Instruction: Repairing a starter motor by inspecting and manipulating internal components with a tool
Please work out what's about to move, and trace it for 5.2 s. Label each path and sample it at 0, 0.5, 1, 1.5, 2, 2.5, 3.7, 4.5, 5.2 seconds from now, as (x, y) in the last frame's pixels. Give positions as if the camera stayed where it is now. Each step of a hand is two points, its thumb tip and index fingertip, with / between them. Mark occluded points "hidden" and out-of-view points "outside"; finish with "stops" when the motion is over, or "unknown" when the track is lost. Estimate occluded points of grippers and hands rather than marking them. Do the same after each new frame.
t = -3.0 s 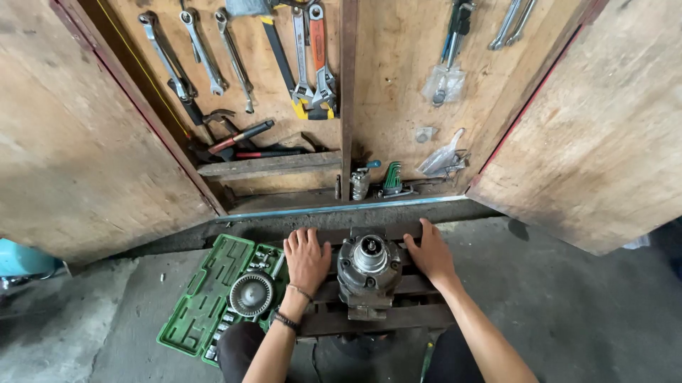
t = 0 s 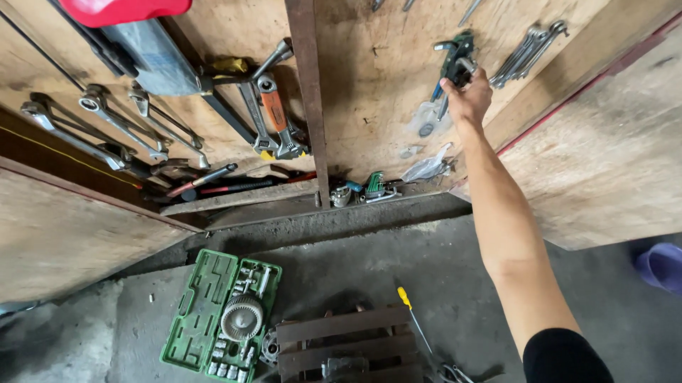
hex key set in black holder: (458, 74) (455, 91) (450, 103) (429, 148) (340, 227) (347, 295) (360, 255) (367, 235) (368, 247)
long silver hex key: hidden hidden hidden hidden hidden hidden (426, 252) (408, 262) (410, 268)
right hand: (445, 83)/(461, 68) (438, 93)/(460, 89) (430, 100)/(453, 96) (414, 147)/(430, 131) (321, 224)/(350, 196) (367, 219)/(358, 202) (402, 193)/(398, 194) (370, 212)/(368, 203) (366, 219)/(365, 210)

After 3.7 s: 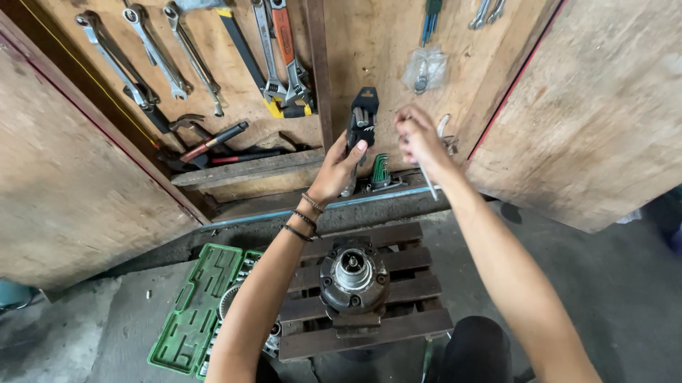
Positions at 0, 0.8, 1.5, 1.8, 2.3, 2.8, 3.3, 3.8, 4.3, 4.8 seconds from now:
hex key set in black holder: (361, 130) (366, 120) (366, 124) (367, 125) (381, 121) (386, 122) (408, 106) (428, 79) (428, 83) (428, 72)
long silver hex key: (423, 172) (408, 182) (409, 183) (406, 184) (412, 183) (414, 184) (428, 171) (444, 142) (444, 130) (444, 113)
left hand: (363, 143)/(367, 127) (370, 128)/(366, 114) (371, 130)/(362, 116) (376, 129)/(364, 119) (355, 146)/(359, 131) (341, 161)/(348, 150) (353, 211)/(355, 212) (349, 235)/(350, 235) (313, 273)/(300, 253) (313, 291)/(301, 270)
right hand: (398, 118)/(394, 119) (371, 134)/(370, 129) (367, 137)/(367, 132) (373, 137)/(372, 131) (384, 131)/(384, 128) (387, 134)/(388, 129) (408, 117)/(408, 110) (427, 83)/(428, 79) (426, 83)/(426, 80) (427, 70)/(429, 72)

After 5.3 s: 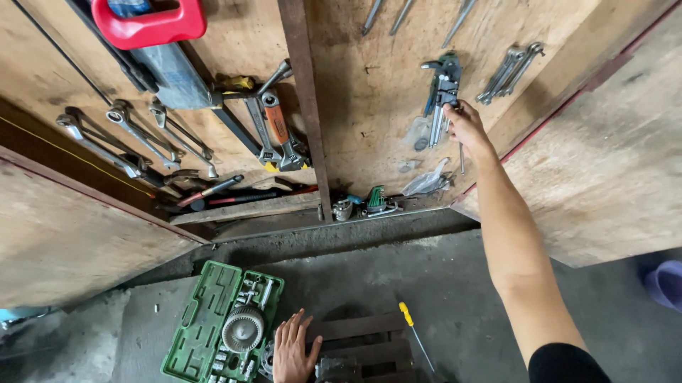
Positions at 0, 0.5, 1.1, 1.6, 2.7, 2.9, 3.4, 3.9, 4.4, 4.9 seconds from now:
hex key set in black holder: (444, 99) (446, 101) (446, 100) (438, 122) stops
long silver hex key: (461, 153) (470, 153) (466, 153) (462, 156) (493, 381) outside hidden hidden hidden hidden
left hand: (321, 339)/(309, 317) (320, 341)/(310, 321) (323, 342)/(312, 322) (323, 339)/(313, 319) (323, 355)/(308, 332) (310, 382)/(294, 359) outside outside outside outside
right hand: (446, 106)/(446, 108) (448, 109)/(446, 112) (447, 111)/(448, 117) (448, 109)/(448, 114) (475, 330)/(461, 328) (483, 374)/(471, 375) outside outside outside outside

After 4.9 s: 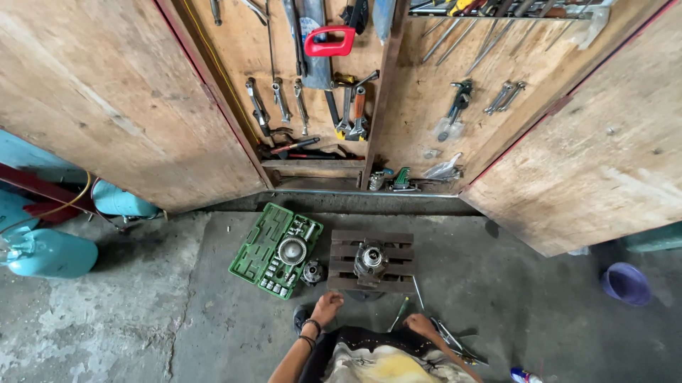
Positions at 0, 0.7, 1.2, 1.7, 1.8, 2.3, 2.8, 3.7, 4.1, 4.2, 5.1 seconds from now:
long silver hex key: hidden hidden hidden hidden hidden hidden (411, 300) hidden hidden hidden (389, 279)
left hand: (343, 301)/(344, 296) (340, 294)/(342, 290) (341, 300)/(343, 297) (351, 318)/(351, 317) (352, 318)/(352, 319) (351, 315)/(353, 315) (358, 272)/(351, 249) (367, 281)/(371, 249) (366, 284)/(372, 249) (366, 285)/(372, 248) (369, 279)/(368, 244)
right hand: (407, 320)/(403, 325) (409, 320)/(407, 318) (405, 323)/(404, 319) (405, 321)/(404, 318) (406, 323)/(405, 320) (409, 323)/(407, 321) (410, 298)/(410, 294) (387, 283)/(388, 264) (386, 286)/(382, 263) (387, 290)/(382, 264) (387, 283)/(392, 265)

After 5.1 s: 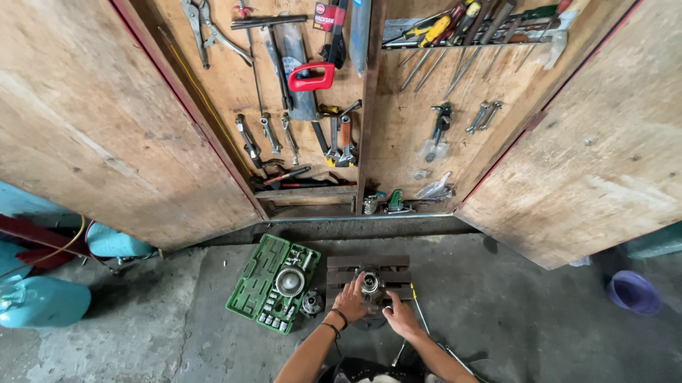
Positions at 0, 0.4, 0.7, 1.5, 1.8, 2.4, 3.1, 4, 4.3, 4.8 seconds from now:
long silver hex key: (387, 305) (388, 306) (387, 308) (387, 308) (388, 305) (391, 301) (390, 302) (389, 296) (389, 290) (387, 289)
right hand: (385, 310)/(389, 290) (387, 310)/(387, 301) (384, 314)/(385, 300) (385, 315)/(387, 298) (387, 311)/(389, 297) (392, 301)/(389, 297) (390, 302)/(387, 297) (389, 296)/(387, 290) (390, 289)/(389, 280) (387, 287)/(386, 281)

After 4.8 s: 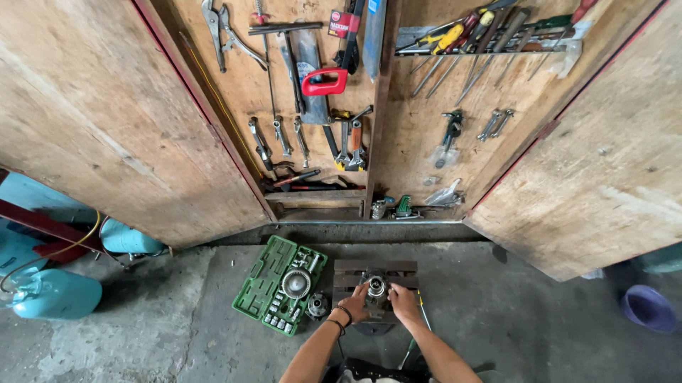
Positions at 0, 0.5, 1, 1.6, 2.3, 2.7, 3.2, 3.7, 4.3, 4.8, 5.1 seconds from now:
long silver hex key: (391, 293) (393, 291) (393, 292) (394, 290) (392, 292) (396, 291) (395, 292) (395, 288) (391, 259) stops
left hand: (369, 314)/(368, 281) (370, 313)/(369, 280) (369, 315)/(369, 280) (370, 314)/(369, 279) (370, 314)/(369, 279) (370, 313)/(369, 279) (370, 311)/(367, 277) (371, 304)/(369, 275) (379, 283)/(372, 251) (377, 292)/(371, 252) (374, 288)/(368, 244)
right hand: (391, 291)/(390, 285) (393, 291)/(394, 284) (394, 291)/(393, 285) (394, 289)/(394, 283) (395, 292)/(391, 285) (397, 289)/(395, 284) (395, 292)/(394, 287) (394, 286)/(395, 283) (392, 262)/(389, 259) (392, 257)/(389, 255) (392, 261)/(391, 261)

